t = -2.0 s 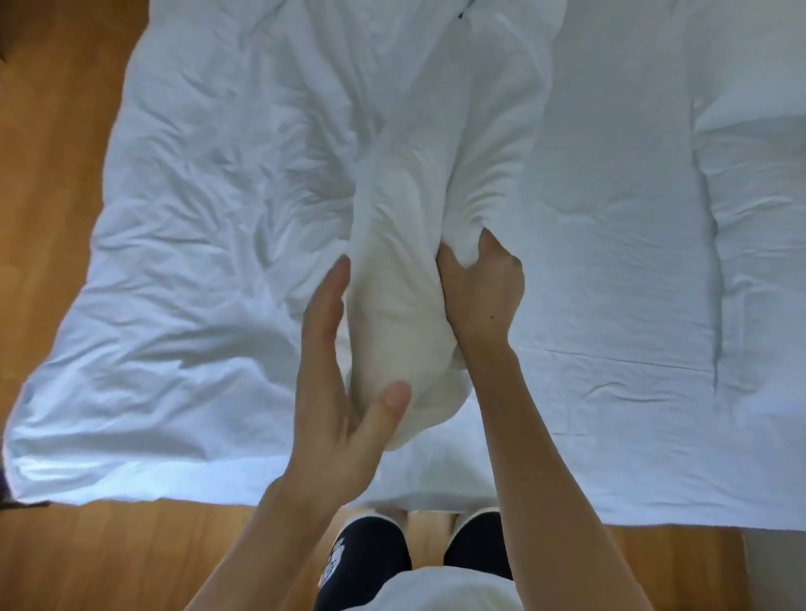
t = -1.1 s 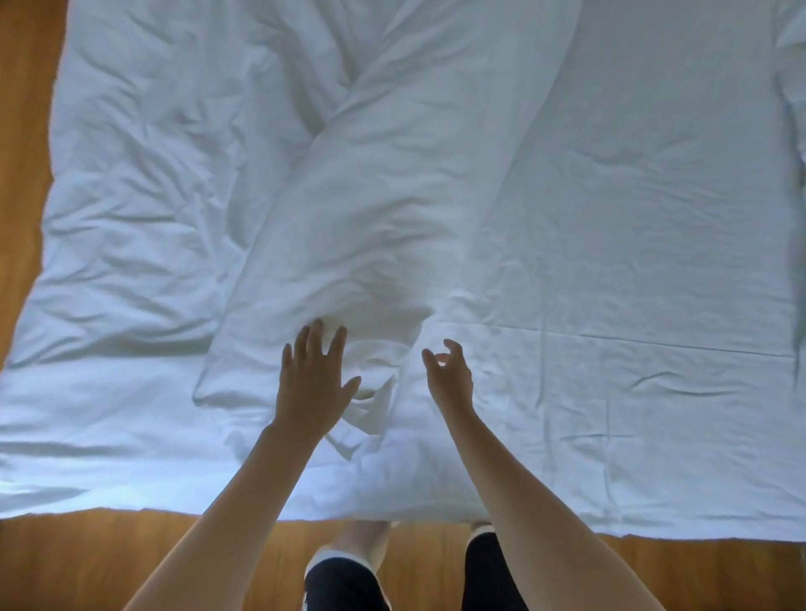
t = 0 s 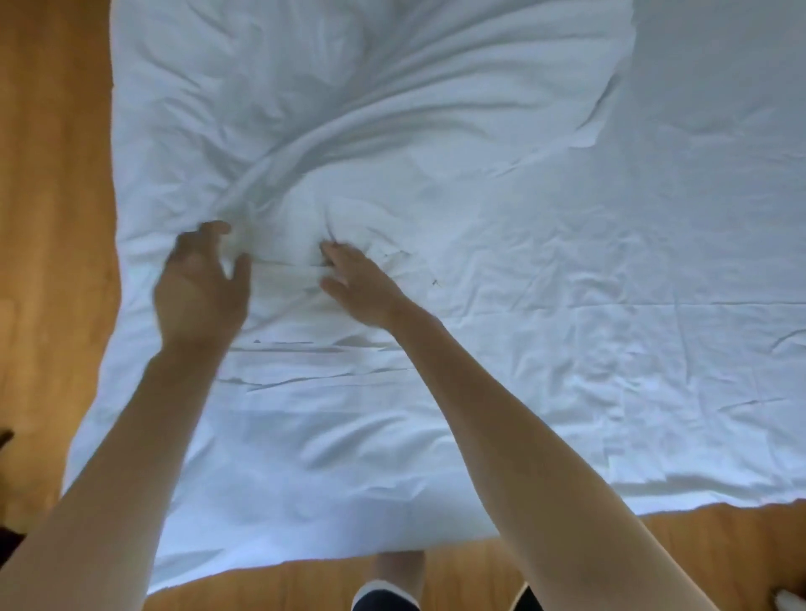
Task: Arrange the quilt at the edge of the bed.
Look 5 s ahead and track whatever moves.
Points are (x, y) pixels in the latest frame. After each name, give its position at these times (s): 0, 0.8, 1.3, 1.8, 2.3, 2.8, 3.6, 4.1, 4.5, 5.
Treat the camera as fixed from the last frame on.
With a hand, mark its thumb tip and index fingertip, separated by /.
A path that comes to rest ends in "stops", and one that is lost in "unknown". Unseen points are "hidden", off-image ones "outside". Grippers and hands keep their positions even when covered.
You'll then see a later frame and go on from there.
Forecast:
white quilt: (315, 189) (305, 225) (310, 223) (307, 250) (325, 239) (315, 226) (351, 133) (369, 83) (389, 27) (477, 7)
left hand: (239, 252)/(223, 231) (338, 288)/(300, 282) (308, 260)/(282, 266) (338, 307)/(311, 283) (392, 305)/(363, 277) (387, 294)/(352, 258) (292, 189)/(301, 164) (267, 203)/(280, 188) (572, 121)/(482, 13) outside/(799, 3)
right hand: (318, 278)/(323, 249) (406, 300)/(407, 311) (426, 324)/(437, 343) (408, 305)/(417, 321) (451, 267)/(458, 293) (443, 299)/(438, 313) (470, 206)/(463, 216) (516, 61)/(517, 52) outside unknown

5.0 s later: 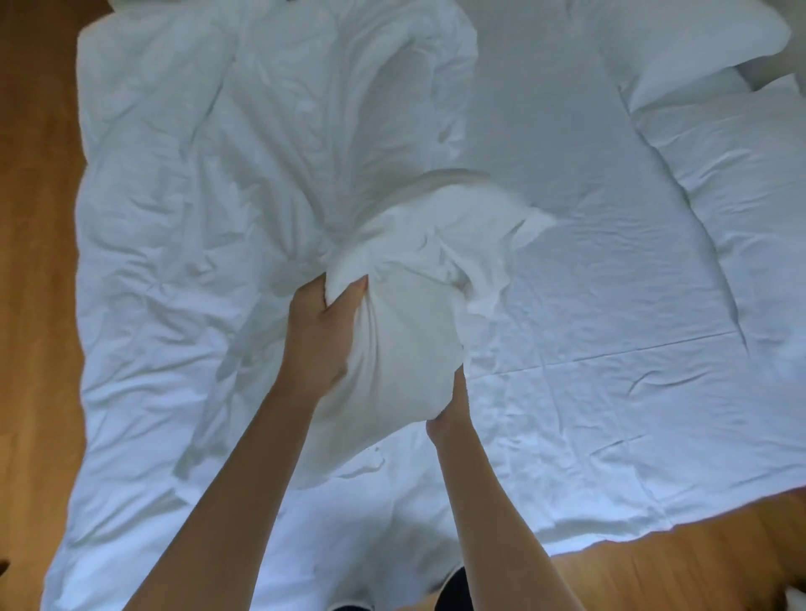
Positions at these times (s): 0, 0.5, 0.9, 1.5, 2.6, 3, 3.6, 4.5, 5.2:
white quilt: (277, 239) (316, 269) (378, 298) (613, 303) (727, 327) (707, 361) (620, 396) (610, 406) (555, 389)
left hand: (359, 271)/(368, 290) (489, 340)/(473, 338) (784, 556)/(731, 422) outside outside (708, 518)/(680, 465) (598, 480)/(569, 454) (545, 517)/(522, 524) (573, 483)/(565, 475)

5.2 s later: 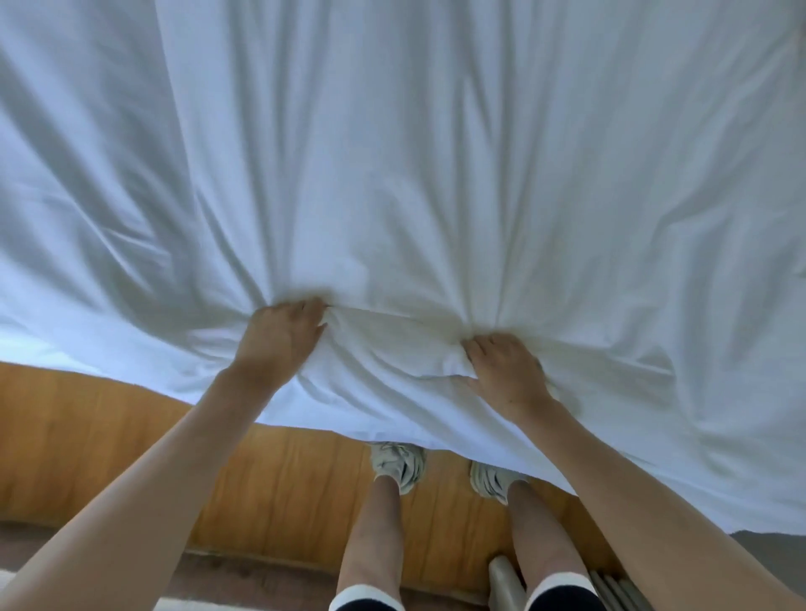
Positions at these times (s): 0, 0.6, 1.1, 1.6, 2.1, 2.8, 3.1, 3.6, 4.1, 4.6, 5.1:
white quilt: (378, 189) (324, 160) (179, 97) (49, 70) outside (38, 67) (38, 67) outside outside (485, 56) (485, 56)
left hand: (322, 330)/(317, 314) (362, 415)/(353, 389) (101, 274)/(94, 236) outside outside outside outside outside outside outside outside
right hand: (468, 383)/(475, 356) (455, 413)/(482, 375) (204, 336)/(227, 274) (57, 237)/(93, 180) outside (27, 415)/(23, 384) outside outside outside outside outside

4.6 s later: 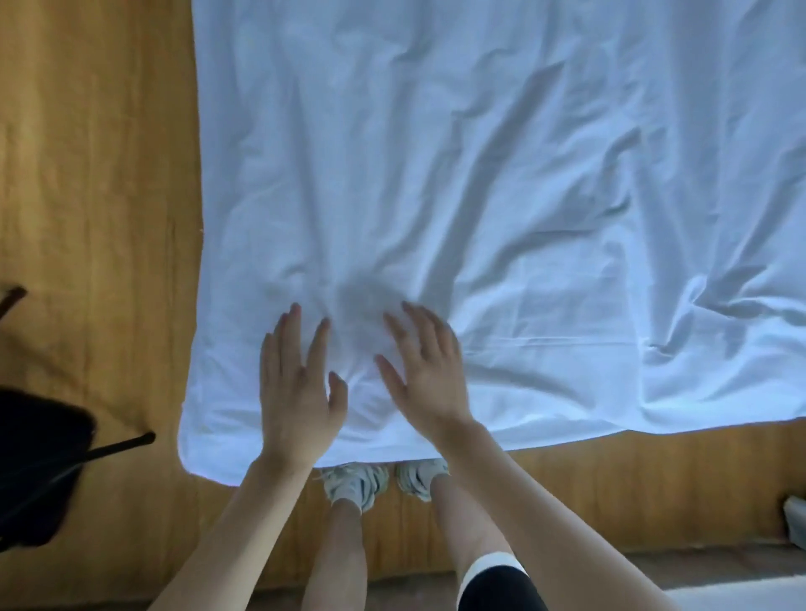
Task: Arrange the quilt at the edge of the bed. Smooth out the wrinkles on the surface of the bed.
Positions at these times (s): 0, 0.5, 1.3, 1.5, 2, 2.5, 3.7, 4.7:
left hand: (325, 369)/(321, 318) (353, 409)/(341, 358) outside outside outside outside outside outside
right hand: (381, 349)/(392, 312) (514, 400)/(538, 365) outside outside outside outside outside outside

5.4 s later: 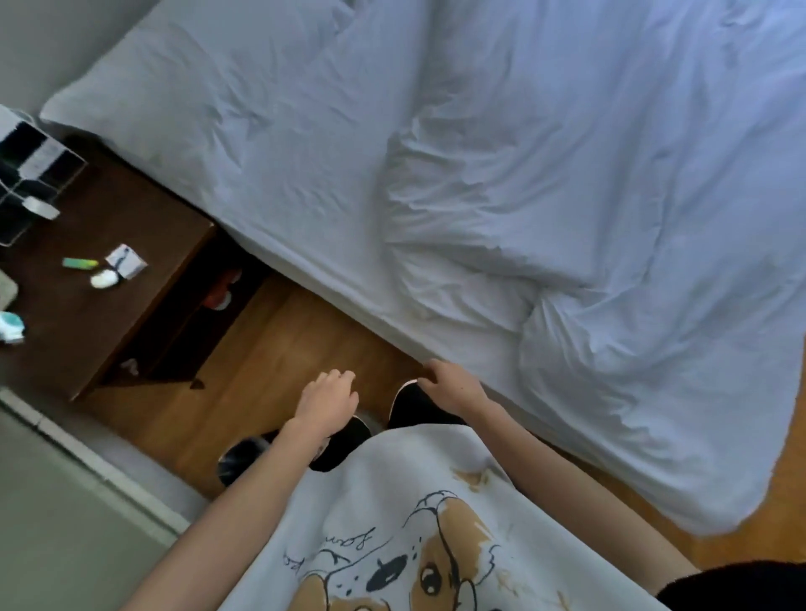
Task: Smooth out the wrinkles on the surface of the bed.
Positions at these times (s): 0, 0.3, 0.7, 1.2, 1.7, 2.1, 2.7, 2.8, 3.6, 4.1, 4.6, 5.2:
white quilt: (630, 202) (630, 202) (630, 202) (516, 220) (553, 197) (555, 162) (592, 205) (591, 214) (575, 206) (583, 186) (588, 199) (596, 172)
left hand: (354, 386)/(351, 372) (339, 313)/(338, 304) (360, 234)/(362, 227) (394, 220)/(389, 211) (418, 183)/(411, 176) (397, 136)/(396, 122) (531, 183)/(542, 149) (529, 180)/(537, 143) (509, 176)/(533, 156) (487, 211)/(494, 166) (488, 202)/(490, 173) (455, 156)/(470, 148)
right hand: (420, 375)/(425, 367) (409, 303)/(419, 296) (407, 248)/(428, 248) (409, 278)/(421, 263) (420, 244)/(423, 230) (379, 204)/(383, 200) (591, 215)/(590, 222) (589, 211)/(592, 214) (527, 223)/(529, 217) (520, 180)/(517, 187) (536, 195)/(535, 204) (505, 172)/(506, 161)

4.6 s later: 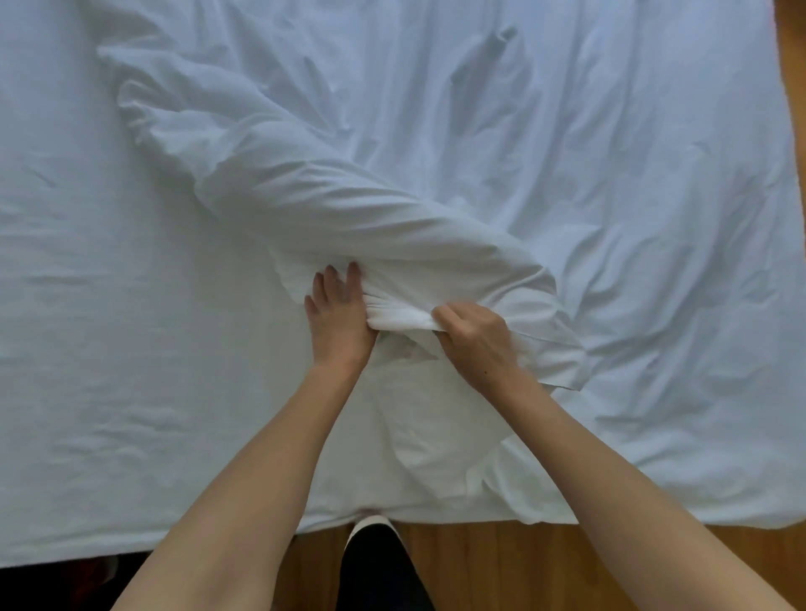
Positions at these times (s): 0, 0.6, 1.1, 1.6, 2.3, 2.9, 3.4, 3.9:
white quilt: (491, 202) (498, 186) (510, 171) (499, 159) (122, 209) (26, 233) (76, 214) outside
left hand: (370, 322)/(347, 276) (269, 368)/(285, 351) (209, 524)/(89, 428) outside outside outside outside outside
right hand: (442, 316)/(447, 326) (376, 339)/(365, 311) (202, 528)/(228, 534) (242, 554)/(221, 454) outside outside outside outside

